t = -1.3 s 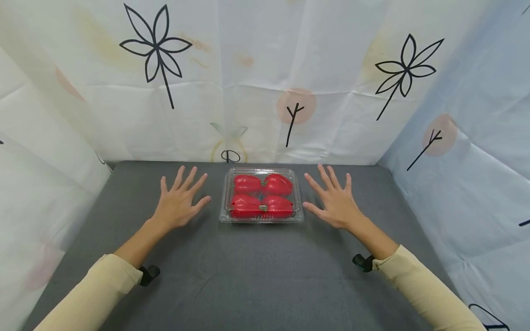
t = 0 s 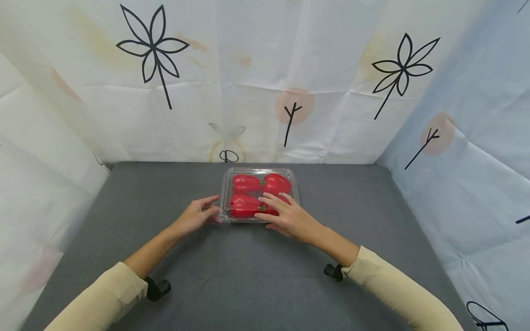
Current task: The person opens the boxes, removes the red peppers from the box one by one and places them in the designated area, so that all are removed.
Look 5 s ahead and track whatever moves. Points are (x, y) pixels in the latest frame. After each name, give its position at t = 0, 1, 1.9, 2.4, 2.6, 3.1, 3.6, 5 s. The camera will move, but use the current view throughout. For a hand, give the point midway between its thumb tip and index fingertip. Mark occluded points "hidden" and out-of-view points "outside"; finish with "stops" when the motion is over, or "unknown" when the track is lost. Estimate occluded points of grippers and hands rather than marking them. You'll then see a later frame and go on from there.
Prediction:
right hand: (260, 224) (244, 224) (242, 221) (242, 219) (242, 218) (243, 217) stops

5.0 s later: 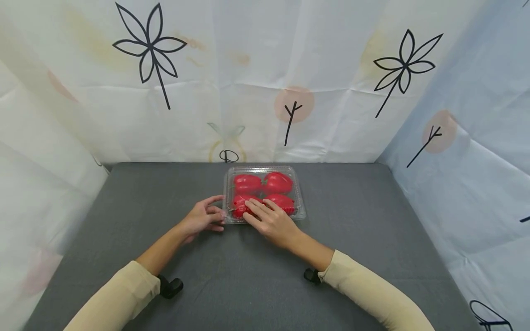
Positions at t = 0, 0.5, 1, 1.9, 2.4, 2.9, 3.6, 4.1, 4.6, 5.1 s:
clear plastic clamshell box: (263, 195) (262, 196) (263, 196) (261, 199) (260, 199) (260, 199) (259, 203) (261, 209) (263, 215) (263, 219)
red bell pepper: (282, 204) (279, 205) (280, 206) (279, 210) (279, 210) (278, 211) (277, 221) (280, 229) (282, 238) (282, 241)
red bell pepper: (278, 183) (277, 182) (278, 183) (278, 187) (278, 187) (277, 188) (277, 196) (279, 203) (281, 211) (281, 214)
red bell pepper: (243, 206) (246, 206) (247, 206) (246, 211) (246, 211) (245, 211) (244, 220) (245, 230) (246, 238) (246, 241)
left hand: (223, 207) (223, 207) (223, 204) (222, 198) (221, 198) (220, 197) (220, 205) (221, 213) (222, 219) (222, 222)
right hand: (247, 218) (281, 198) (287, 200) (290, 204) (292, 204) (296, 203) (305, 184) (304, 165) (296, 167) (292, 182)

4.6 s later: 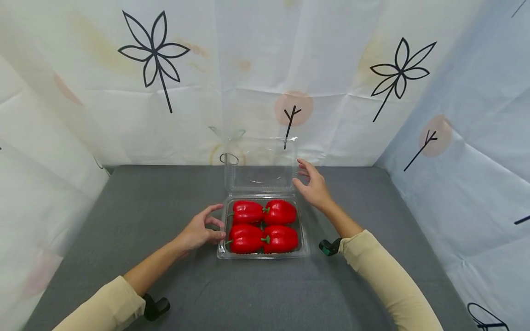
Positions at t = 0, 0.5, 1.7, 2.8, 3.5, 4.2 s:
right hand: (295, 170) (291, 185) (285, 211) (279, 243) (276, 246) (276, 247)

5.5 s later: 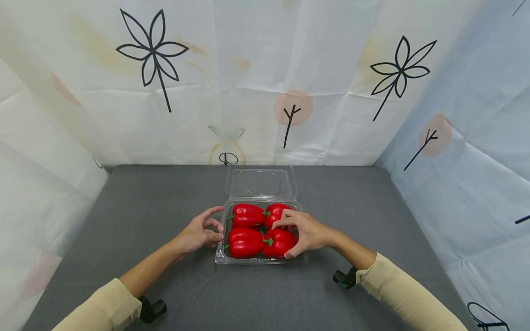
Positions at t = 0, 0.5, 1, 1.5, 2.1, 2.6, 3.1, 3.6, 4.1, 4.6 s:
red bell pepper: (280, 243) (280, 242) (282, 241) (283, 240) (288, 238) (312, 197) (335, 183) (346, 186) (348, 190) (348, 190)
right hand: (277, 244) (277, 242) (279, 241) (282, 236) (286, 230) (315, 190) (340, 175) (350, 178) (351, 185) (351, 185)

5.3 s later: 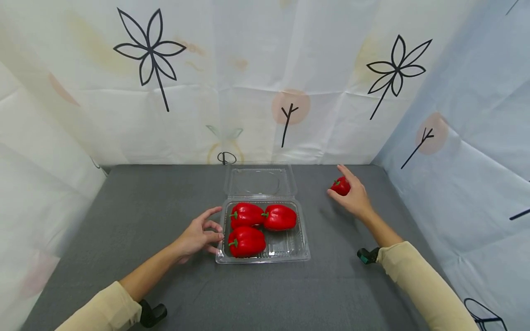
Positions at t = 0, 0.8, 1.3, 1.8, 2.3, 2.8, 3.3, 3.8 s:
red bell pepper: (280, 218) (280, 218) (280, 218) (278, 218) (278, 218) (280, 217) (283, 216) (298, 203)
right hand: (333, 179) (284, 214) (277, 220) (276, 219) (276, 218) (276, 217) (279, 217) (296, 203)

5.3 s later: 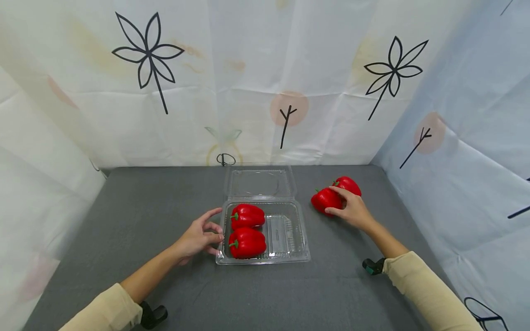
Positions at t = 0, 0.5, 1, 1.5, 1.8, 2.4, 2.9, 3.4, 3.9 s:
right hand: (329, 200) (330, 199) (328, 196) (298, 206) (281, 218) (253, 236) (251, 235) (247, 240) (245, 244)

